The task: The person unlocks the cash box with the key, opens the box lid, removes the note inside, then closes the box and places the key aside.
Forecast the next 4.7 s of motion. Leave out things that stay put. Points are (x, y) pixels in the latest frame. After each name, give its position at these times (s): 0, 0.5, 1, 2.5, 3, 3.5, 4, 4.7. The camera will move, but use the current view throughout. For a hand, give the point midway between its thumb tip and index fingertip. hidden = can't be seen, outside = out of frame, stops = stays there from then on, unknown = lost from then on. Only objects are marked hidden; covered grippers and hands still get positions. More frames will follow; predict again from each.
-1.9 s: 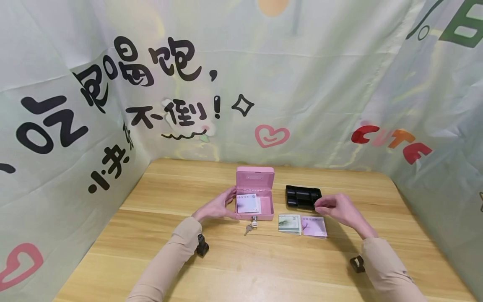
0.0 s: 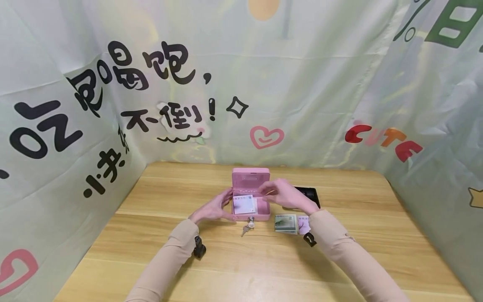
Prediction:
pale blue banknote: (243, 204) (243, 204) (243, 204) (243, 204) (243, 206) (244, 205) (246, 203) (264, 196)
right hand: (264, 198) (254, 198) (249, 198) (249, 201) (248, 201) (247, 200) (250, 195) (269, 188)

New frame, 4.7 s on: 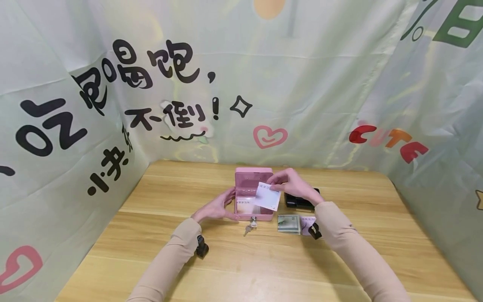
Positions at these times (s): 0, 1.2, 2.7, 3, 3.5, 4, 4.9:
pale blue banknote: (267, 196) (311, 210) (339, 224) stops
right hand: (273, 188) (316, 200) (342, 215) (341, 216) (341, 217) (341, 218) (341, 211)

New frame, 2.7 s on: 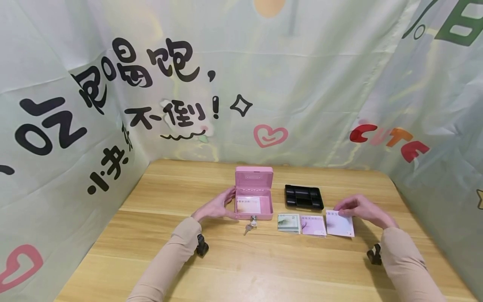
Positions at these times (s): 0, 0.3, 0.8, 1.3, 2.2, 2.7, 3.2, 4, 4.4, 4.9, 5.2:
right hand: (342, 214) (341, 215) (341, 216) (341, 217) (342, 211) (333, 204) (320, 202) (294, 199) (280, 196) (264, 197) (257, 199)

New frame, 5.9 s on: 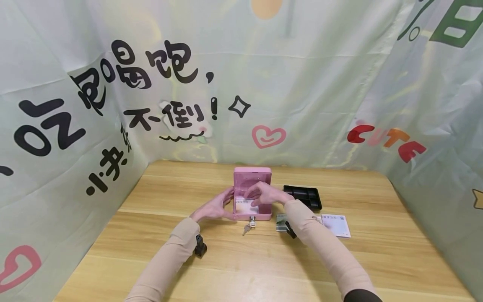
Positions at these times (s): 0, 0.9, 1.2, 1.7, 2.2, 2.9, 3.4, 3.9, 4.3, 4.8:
pale orange banknote: (247, 205) (247, 205) (247, 205) (247, 205) (247, 205) (247, 206) (249, 205) (250, 205) (251, 202) (257, 199)
right hand: (252, 203) (253, 203) (253, 204) (254, 203) (254, 202) (253, 201) (253, 201) (253, 200) (255, 195) (261, 191)

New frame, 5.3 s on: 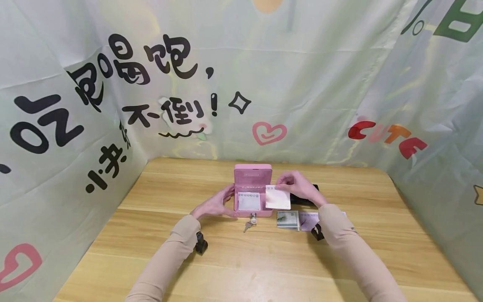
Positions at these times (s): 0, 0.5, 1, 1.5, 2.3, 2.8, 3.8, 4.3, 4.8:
pale orange banknote: (278, 197) (305, 203) (338, 214) (360, 220) stops
right hand: (281, 189) (308, 194) (341, 203) (359, 210) (364, 213) (364, 213) (338, 198) (297, 196) (266, 196)

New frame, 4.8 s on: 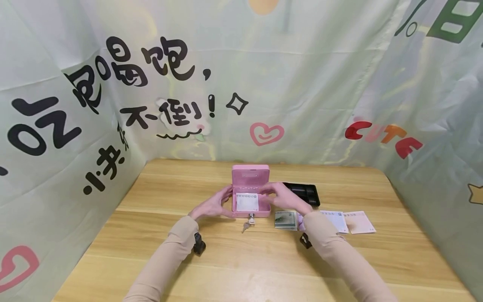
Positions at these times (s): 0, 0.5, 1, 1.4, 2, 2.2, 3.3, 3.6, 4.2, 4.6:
right hand: (264, 197) (251, 199) (250, 200) (249, 201) (249, 201) (249, 201) (253, 199) (255, 196) (259, 189) (265, 188)

